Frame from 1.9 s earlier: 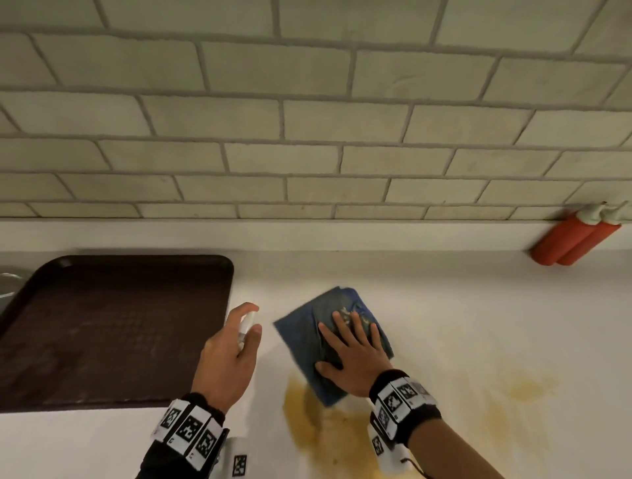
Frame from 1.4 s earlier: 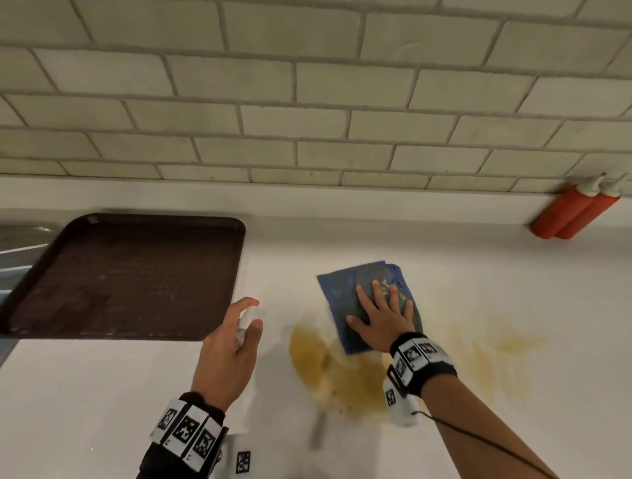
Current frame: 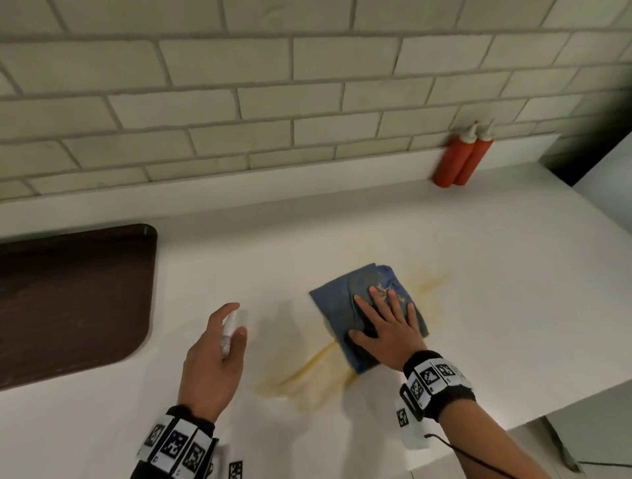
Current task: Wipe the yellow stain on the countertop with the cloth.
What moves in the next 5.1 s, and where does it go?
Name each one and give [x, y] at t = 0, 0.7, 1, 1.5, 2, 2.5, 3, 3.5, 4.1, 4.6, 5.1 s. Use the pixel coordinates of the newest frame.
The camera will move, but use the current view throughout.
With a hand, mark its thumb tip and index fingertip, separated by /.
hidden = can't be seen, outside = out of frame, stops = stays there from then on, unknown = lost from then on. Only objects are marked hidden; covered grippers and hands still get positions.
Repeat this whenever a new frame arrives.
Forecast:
blue cloth: [367, 313] [418, 263] [380, 256] [413, 247] [436, 244] [488, 308] [478, 312] [456, 281] [427, 296] [418, 368] [372, 355]
small white spray bottle: [229, 331] [305, 293] [327, 291] [319, 287] [328, 276] [366, 281] [383, 285] [380, 307] [314, 330] [255, 344] [224, 355]
left hand: [242, 329]/[241, 305] [317, 291]/[314, 269] [336, 288]/[334, 267] [329, 284]/[322, 263] [340, 275]/[334, 254] [377, 279]/[377, 259] [392, 284]/[388, 268] [388, 305]/[386, 290] [325, 324]/[321, 303] [269, 338]/[266, 311] [240, 347]/[241, 320]
right hand: [352, 331]/[358, 294] [396, 273]/[406, 248] [364, 271]/[368, 244] [395, 259]/[399, 233] [420, 254]/[424, 231] [465, 317]/[472, 289] [466, 328]/[464, 295] [436, 294]/[440, 266] [404, 310]/[412, 280] [395, 391]/[406, 345] [353, 379]/[361, 333]

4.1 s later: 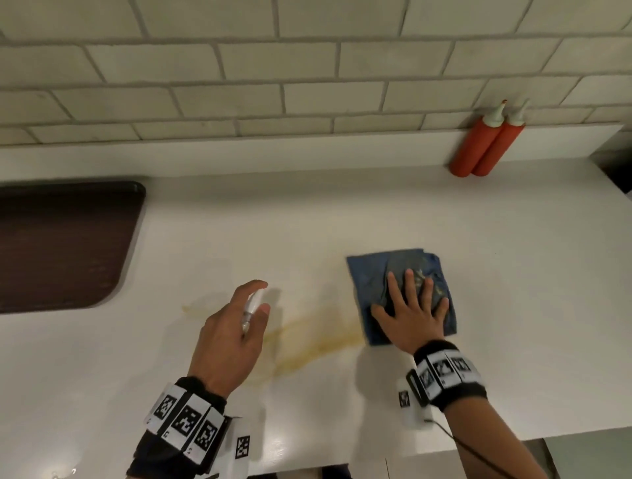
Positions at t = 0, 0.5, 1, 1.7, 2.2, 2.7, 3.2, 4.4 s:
blue cloth: [401, 294] [366, 368] [320, 345] [285, 343] [267, 298] [251, 349] [216, 357] [461, 311]
small white spray bottle: [251, 310] [188, 315] [158, 320] [118, 326] [123, 321] [107, 331] [97, 332] [242, 270]
left hand: [264, 306]/[265, 284] [203, 311]/[206, 283] [174, 315]/[181, 289] [135, 317]/[140, 290] [138, 310]/[143, 284] [125, 320]/[130, 294] [116, 323]/[121, 295] [256, 266]/[255, 241]
right hand: [372, 305]/[391, 274] [334, 385]/[362, 341] [293, 366]/[317, 321] [260, 367]/[282, 322] [238, 311]/[263, 277] [221, 381]/[242, 340] [196, 397]/[206, 349] [428, 320]/[449, 291]

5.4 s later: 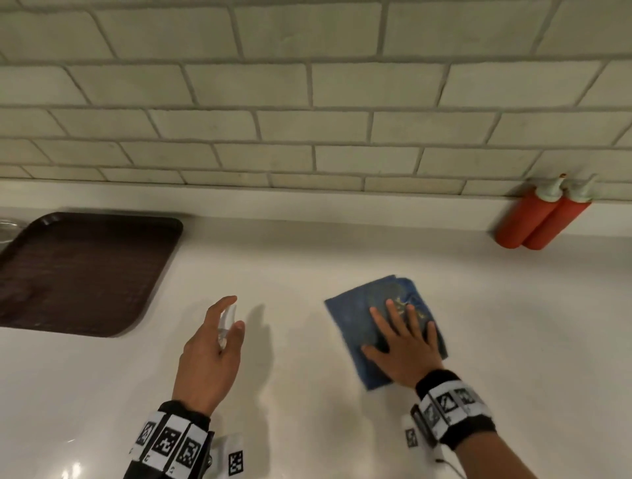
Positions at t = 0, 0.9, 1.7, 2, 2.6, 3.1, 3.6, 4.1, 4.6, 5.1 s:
blue cloth: [385, 328] [230, 330] [366, 398] [404, 384] outside [275, 459] [177, 440] [246, 336] [375, 310] [475, 426]
small white spray bottle: [225, 326] [132, 320] [193, 359] [212, 383] [182, 441] [102, 424] [73, 408] [91, 381] [190, 369] [251, 334]
left hand: [238, 324]/[237, 298] [146, 318]/[149, 293] [209, 360]/[214, 334] [226, 382]/[228, 363] [204, 437]/[207, 426] [126, 423]/[133, 397] [91, 408]/[102, 380] [115, 379]/[121, 355] [208, 368]/[213, 342] [267, 335]/[270, 309]
right hand: [363, 344]/[374, 305] [207, 353]/[221, 312] [336, 411]/[365, 367] [372, 392]/[395, 354] outside/[412, 460] outside/[265, 439] outside/[167, 422] [218, 355]/[241, 319] [350, 321]/[368, 293] [434, 428]/[470, 395]

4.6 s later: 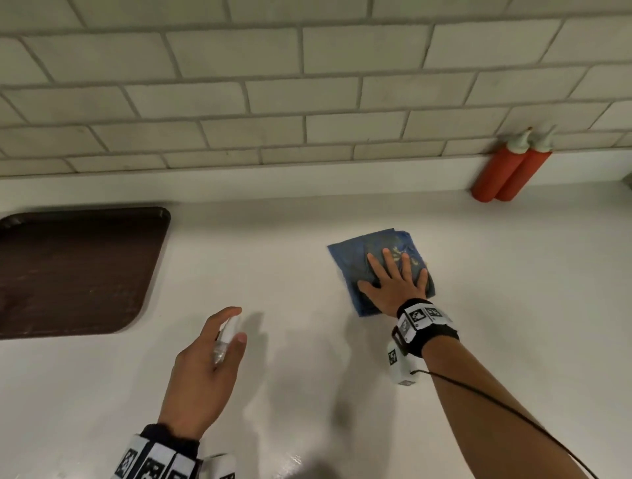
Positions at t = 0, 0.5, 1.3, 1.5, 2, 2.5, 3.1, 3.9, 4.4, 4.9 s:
blue cloth: [380, 270] [483, 352] [305, 246] [260, 290] [252, 316] [319, 269] [446, 249] [331, 250] [278, 247] [269, 259]
small white spray bottle: [225, 340] [278, 299] [168, 320] [138, 316] [149, 236] [192, 219] [280, 233] [259, 209] [223, 226] [169, 253]
left hand: [243, 336]/[243, 311] [294, 298]/[292, 274] [186, 314]/[183, 290] [157, 311]/[153, 284] [157, 234]/[157, 215] [202, 218]/[199, 198] [292, 233]/[290, 211] [272, 209]/[266, 186] [237, 226]/[233, 202] [185, 253]/[179, 230]
right hand: [359, 283]/[370, 256] [448, 361]/[474, 327] [280, 261]/[293, 236] [235, 315]/[248, 284] [230, 336]/[242, 298] [296, 280]/[312, 253] [418, 254]/[434, 234] [318, 263]/[318, 237] [258, 262]/[258, 235] [251, 275]/[256, 245]

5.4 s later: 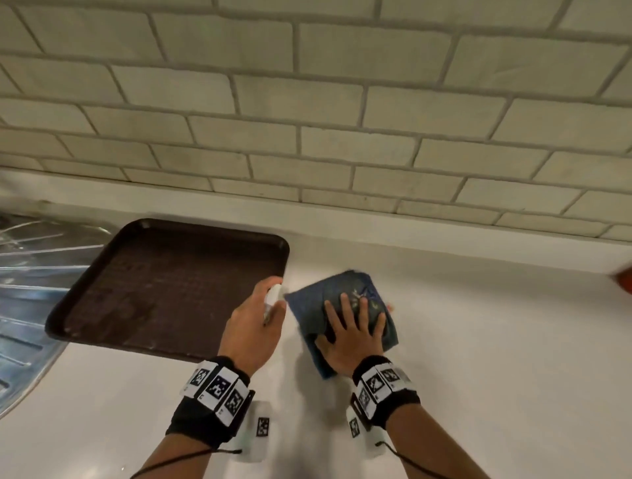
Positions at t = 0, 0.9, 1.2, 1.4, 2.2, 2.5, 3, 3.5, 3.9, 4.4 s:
blue cloth: [342, 319] [366, 445] outside outside outside outside outside [611, 348] [572, 320] [475, 329]
small white spray bottle: [272, 301] [316, 366] [477, 442] outside outside outside outside [575, 320] [516, 304] [385, 270]
left hand: [282, 300]/[279, 277] [335, 367]/[335, 337] [494, 446]/[496, 410] outside/[567, 458] outside outside outside [589, 327]/[586, 301] [529, 309]/[526, 284] [395, 274]/[393, 251]
right hand: [317, 334]/[328, 300] outside/[348, 443] outside/[495, 445] outside outside outside outside [583, 353]/[588, 326] [543, 322]/[553, 299] [445, 336]/[459, 307]

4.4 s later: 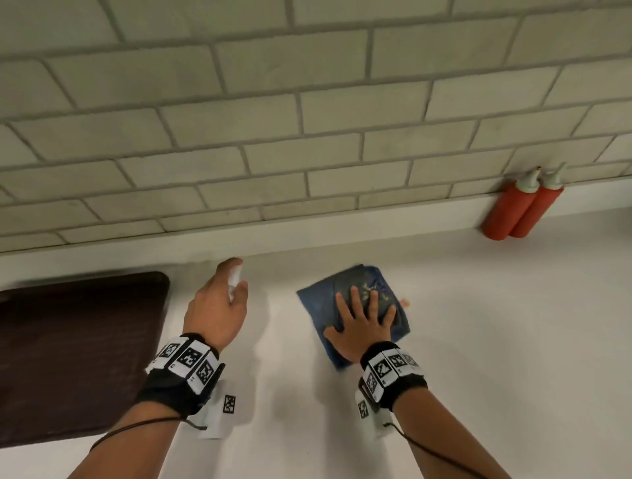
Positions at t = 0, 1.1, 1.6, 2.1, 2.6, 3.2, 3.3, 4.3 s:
blue cloth: [354, 311] [232, 299] [203, 392] [261, 459] [417, 453] outside outside outside
small white spray bottle: [233, 281] [102, 347] [84, 378] [120, 427] [264, 458] outside outside outside
left hand: [243, 283]/[240, 260] [116, 345]/[113, 316] [98, 375]/[97, 344] [135, 424]/[135, 389] [281, 457]/[281, 418] outside/[401, 462] outside/[407, 466] outside/[489, 462]
right hand: [325, 327]/[339, 293] [202, 320]/[218, 289] [166, 428]/[186, 375] outside/[245, 454] outside/[389, 413] outside/[529, 456] outside/[518, 454] outside

